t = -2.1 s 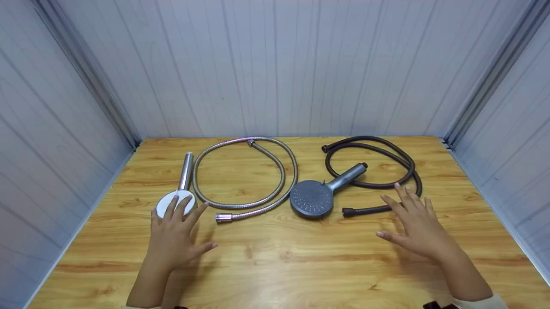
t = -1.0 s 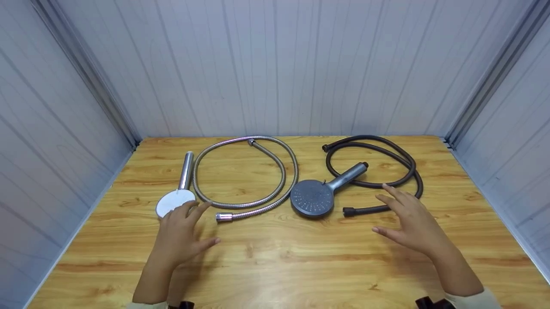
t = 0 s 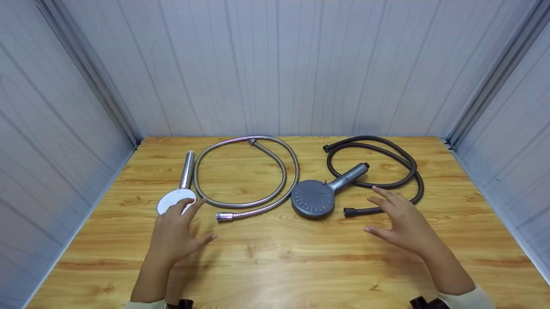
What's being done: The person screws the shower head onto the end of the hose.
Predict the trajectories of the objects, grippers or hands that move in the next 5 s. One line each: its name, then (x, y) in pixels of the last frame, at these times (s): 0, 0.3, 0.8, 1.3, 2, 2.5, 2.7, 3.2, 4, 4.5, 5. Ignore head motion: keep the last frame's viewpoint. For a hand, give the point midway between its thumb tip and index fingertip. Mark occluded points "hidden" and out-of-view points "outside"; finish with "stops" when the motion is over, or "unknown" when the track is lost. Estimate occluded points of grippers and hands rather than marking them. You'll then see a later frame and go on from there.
left hand: (209, 215) (207, 215) (201, 217) (197, 216) (192, 214) (191, 213) (190, 213) (188, 213) (185, 208) stops
right hand: (364, 213) (360, 212) (354, 210) (350, 209) (342, 207) (335, 208) (332, 209) (326, 211) (311, 212) (303, 212) (296, 211)

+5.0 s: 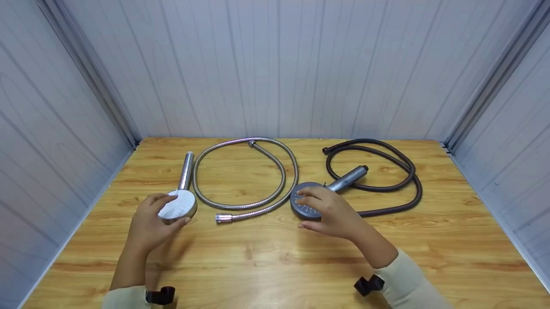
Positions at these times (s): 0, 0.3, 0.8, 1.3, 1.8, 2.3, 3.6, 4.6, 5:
left hand: (181, 208) (181, 207) (181, 205) (183, 201) (184, 198) (185, 195) (183, 188) (184, 195) (183, 199)
right hand: (295, 214) (289, 215) (280, 216) (270, 218) (264, 219) (258, 216) (246, 216) (251, 217) (252, 218)

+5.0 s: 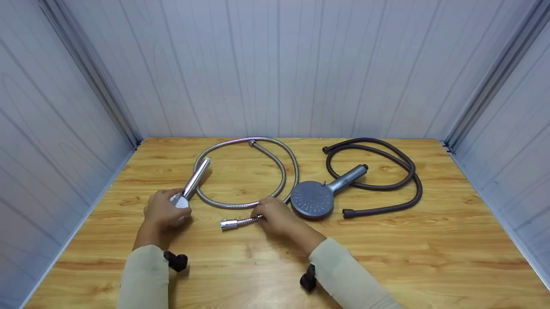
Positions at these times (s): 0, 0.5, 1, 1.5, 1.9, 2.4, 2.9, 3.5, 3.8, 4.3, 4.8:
white and chrome shower head: (183, 198) (182, 203) (180, 206) (180, 208) (183, 205) (182, 206) (182, 206) (182, 208) (183, 210) stops
left hand: (183, 198) (183, 203) (182, 207) (183, 206) (189, 198) (192, 190) (195, 184) (201, 187) (206, 191) stops
right hand: (253, 217) (254, 219) (256, 219) (252, 219) (249, 220) (246, 222) (240, 224) (236, 229) (239, 228) (239, 227) (238, 223)

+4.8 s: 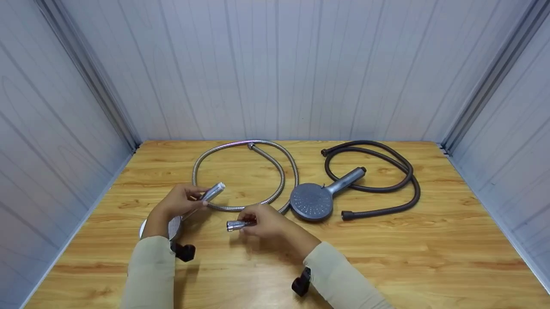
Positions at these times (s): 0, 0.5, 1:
right hand: (238, 226) (237, 222) (238, 215)

